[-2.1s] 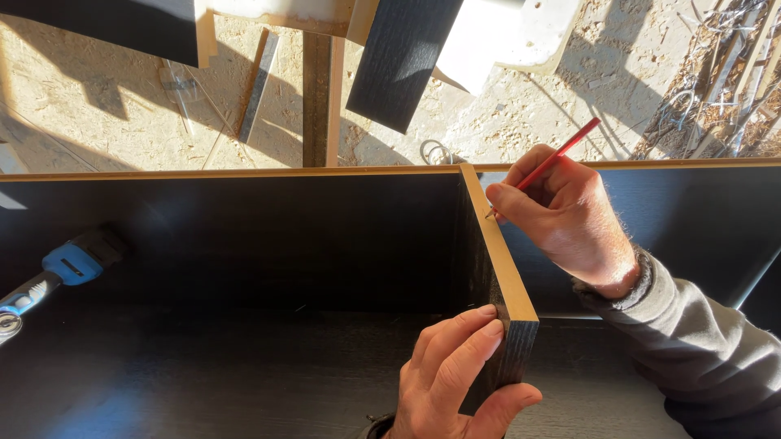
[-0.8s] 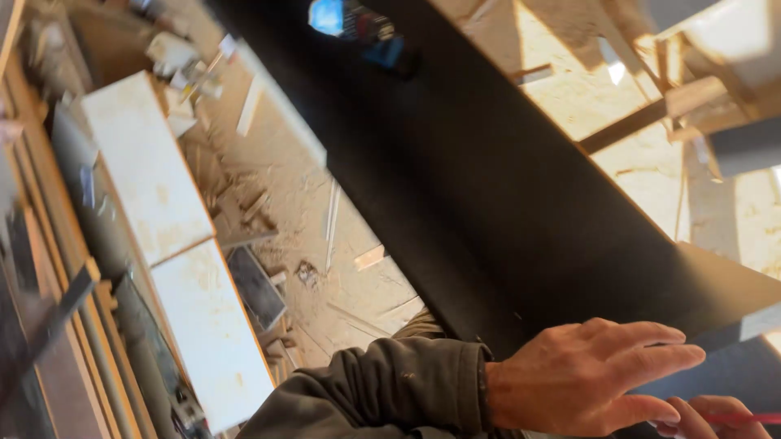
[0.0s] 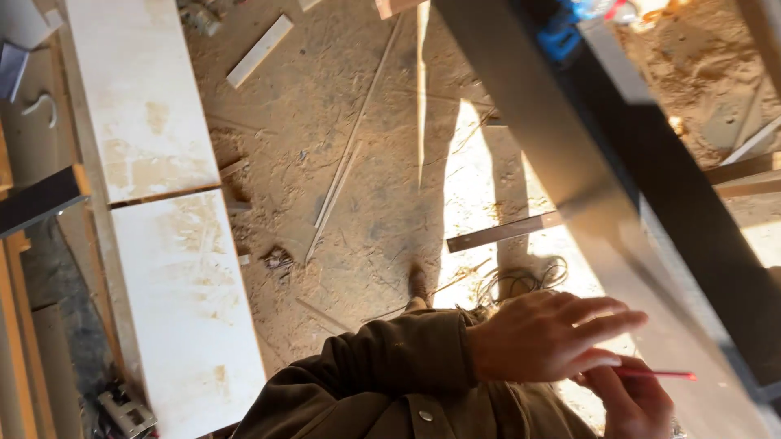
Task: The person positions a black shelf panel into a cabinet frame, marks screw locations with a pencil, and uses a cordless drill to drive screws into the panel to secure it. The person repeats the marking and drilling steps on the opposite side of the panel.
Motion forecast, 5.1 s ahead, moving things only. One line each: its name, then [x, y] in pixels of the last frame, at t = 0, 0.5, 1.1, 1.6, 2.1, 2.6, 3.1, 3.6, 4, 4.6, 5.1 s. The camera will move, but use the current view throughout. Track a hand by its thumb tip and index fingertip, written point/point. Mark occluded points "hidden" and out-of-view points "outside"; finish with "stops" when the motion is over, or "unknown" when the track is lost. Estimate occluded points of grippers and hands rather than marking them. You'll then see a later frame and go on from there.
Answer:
red pencil: [637, 372] [408, 243] [303, 35] outside outside outside outside outside outside outside outside
left hand: [613, 377]/[638, 324] [321, 262]/[308, 218] [219, 16]/outside outside outside outside outside outside outside outside outside
right hand: [600, 366]/[598, 362] [382, 250]/[380, 235] [278, 51]/[278, 52] outside outside outside outside outside outside outside outside

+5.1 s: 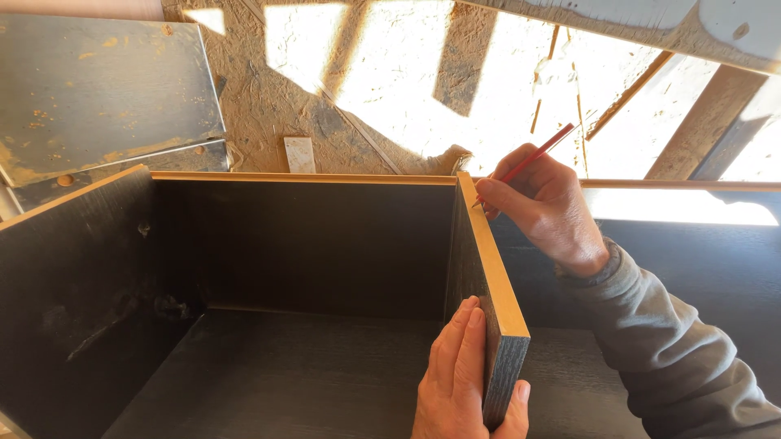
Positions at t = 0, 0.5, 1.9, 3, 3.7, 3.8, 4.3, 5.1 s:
red pencil: [525, 163] [537, 172] [522, 291] outside outside outside outside outside
left hand: [520, 385]/[471, 313] [521, 385]/[472, 313] [511, 383]/[468, 325] outside outside outside outside outside
right hand: [485, 186]/[492, 183] [493, 192]/[500, 191] [507, 316]/[511, 305] outside outside outside outside outside

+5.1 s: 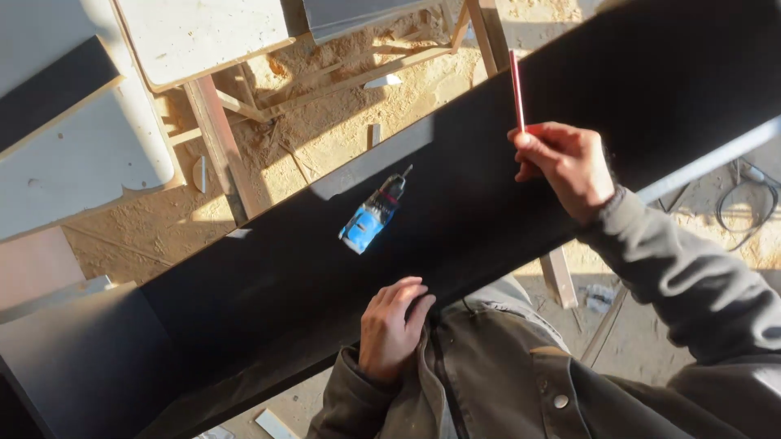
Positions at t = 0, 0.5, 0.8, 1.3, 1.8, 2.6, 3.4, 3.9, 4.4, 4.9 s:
red pencil: [519, 100] hidden hidden hidden hidden hidden outside stops
blue cordless drill: [371, 219] [371, 219] [387, 210] [388, 203] [505, 411] outside outside outside [749, 203] [733, 197]
black drill battery pack: [373, 214] [373, 214] [383, 213] [396, 188] [571, 210] outside [725, 352] [740, 266] [678, 236] [624, 210]
left hand: [431, 302]/[423, 290] [413, 222]/[376, 197] [405, 217]/[379, 190] [400, 212]/[382, 208] [507, 416]/[495, 361] outside outside outside outside outside
right hand: [521, 137]/[513, 138] outside [481, 8]/[475, 4] [483, 204]/[467, 191] [523, 352]/[535, 338] outside outside outside [769, 212]/[776, 196] [752, 198]/[755, 188]

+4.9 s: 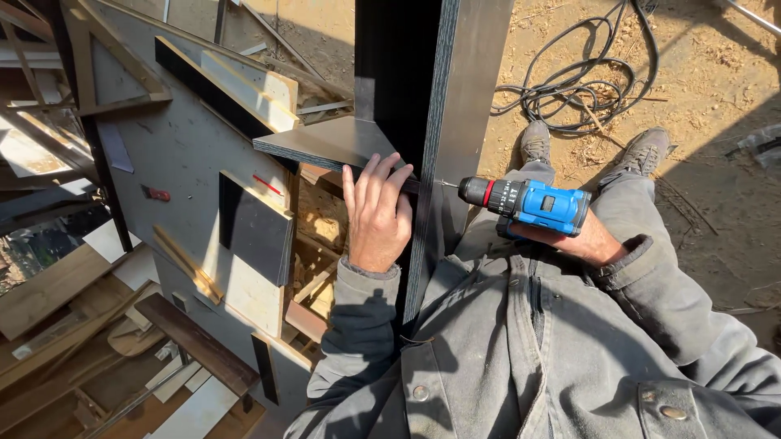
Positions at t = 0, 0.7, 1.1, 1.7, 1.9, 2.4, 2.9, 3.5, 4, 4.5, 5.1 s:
blue cordless drill: [537, 205] [539, 201] [540, 204] [542, 200] [542, 200] [541, 199] [544, 196] [723, 219] outside outside outside
black drill battery pack: [512, 229] [510, 229] [509, 233] [509, 231] [507, 232] [507, 232] [516, 234] [555, 229] [604, 256] [643, 279] [621, 313]
left hand: [398, 196]/[408, 168] [404, 188]/[416, 169] [405, 189]/[415, 172] [404, 187]/[416, 168] [404, 188]/[416, 170] [403, 188]/[415, 167] [403, 188]/[417, 170] [551, 207]/[557, 202] [611, 229]/[627, 236] [658, 258]/[683, 247] [668, 283]/[682, 270]
right hand: [516, 235]/[518, 215] [517, 230]/[516, 207] [515, 232]/[512, 199] [516, 231]/[514, 197] [515, 230]/[512, 196] [515, 232]/[512, 196] [523, 229]/[524, 200] [672, 178]/[636, 178] outside/[737, 180] outside/[748, 209] outside/[734, 223]

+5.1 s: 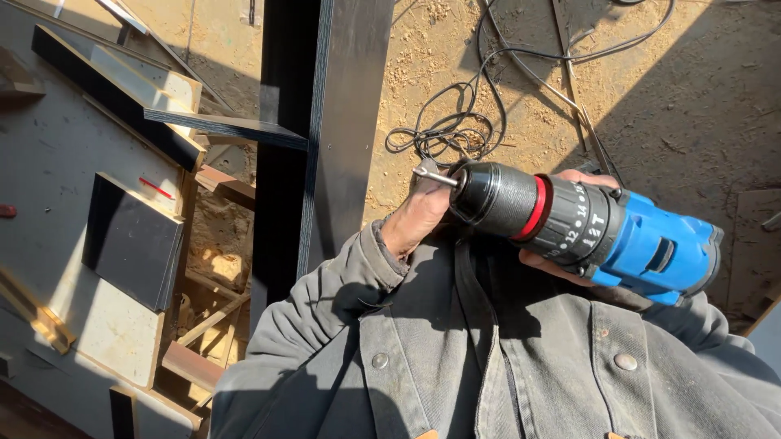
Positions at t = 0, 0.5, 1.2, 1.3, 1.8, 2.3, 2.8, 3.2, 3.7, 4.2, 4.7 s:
blue cordless drill: [610, 234] [619, 310] [709, 231] [698, 237] [684, 195] [666, 161] [507, 174] [415, 183] [412, 180] [411, 179] [422, 179]
black drill battery pack: [450, 230] [427, 243] [447, 199] [452, 190] [442, 183] [436, 173] hidden hidden hidden hidden hidden
left hand: [462, 179]/[480, 186] [436, 228]/[428, 247] [412, 177]/[452, 179] [415, 172]/[453, 174] [422, 163]/[448, 173] [415, 161]/[454, 195] [408, 224]/[406, 220] [326, 183]/[309, 168] [341, 177]/[312, 140] [337, 176]/[314, 145] [334, 172]/[312, 128]
right hand: [552, 178]/[514, 168] [517, 321]/[503, 282] [613, 258]/[583, 211] [591, 262]/[561, 195] [564, 243]/[534, 206] [590, 196]/[543, 150] [482, 199]/[484, 176] [405, 204]/[406, 189] [399, 202]/[401, 188] [398, 203]/[400, 189] [406, 203]/[408, 188]

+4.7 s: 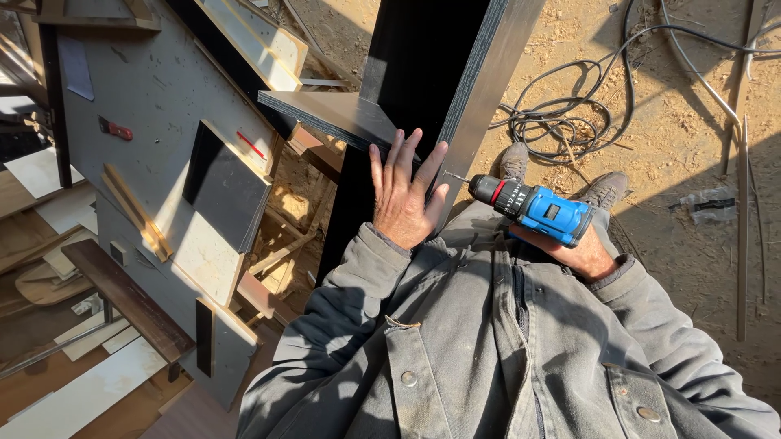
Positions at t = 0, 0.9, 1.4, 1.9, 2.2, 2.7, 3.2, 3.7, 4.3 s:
blue cordless drill: [541, 210] [539, 210] [548, 211] [569, 220] [612, 215] [610, 212] [594, 213] [618, 206] [602, 200]
black drill battery pack: hidden hidden hidden [532, 237] [554, 239] [551, 235] [549, 236] [565, 238] [556, 238]
small metal screw: hidden hidden hidden hidden [464, 172] [414, 149] [389, 135] [341, 128] [284, 132]
left hand: [445, 188]/[435, 141] [442, 183]/[451, 168] [444, 181]/[451, 170] [441, 182]/[447, 171] [455, 179]/[451, 173] [408, 157]/[403, 149] [384, 140]/[380, 131] [340, 139]/[333, 133] [292, 136]/[282, 131]
right hand: [513, 232]/[521, 215] [517, 236]/[519, 220] [522, 234]/[529, 217] [541, 247]/[542, 227] [573, 236]/[576, 223] [574, 231]/[579, 213] [562, 226]/[568, 214] [579, 225]/[583, 210] [567, 219]/[577, 202]

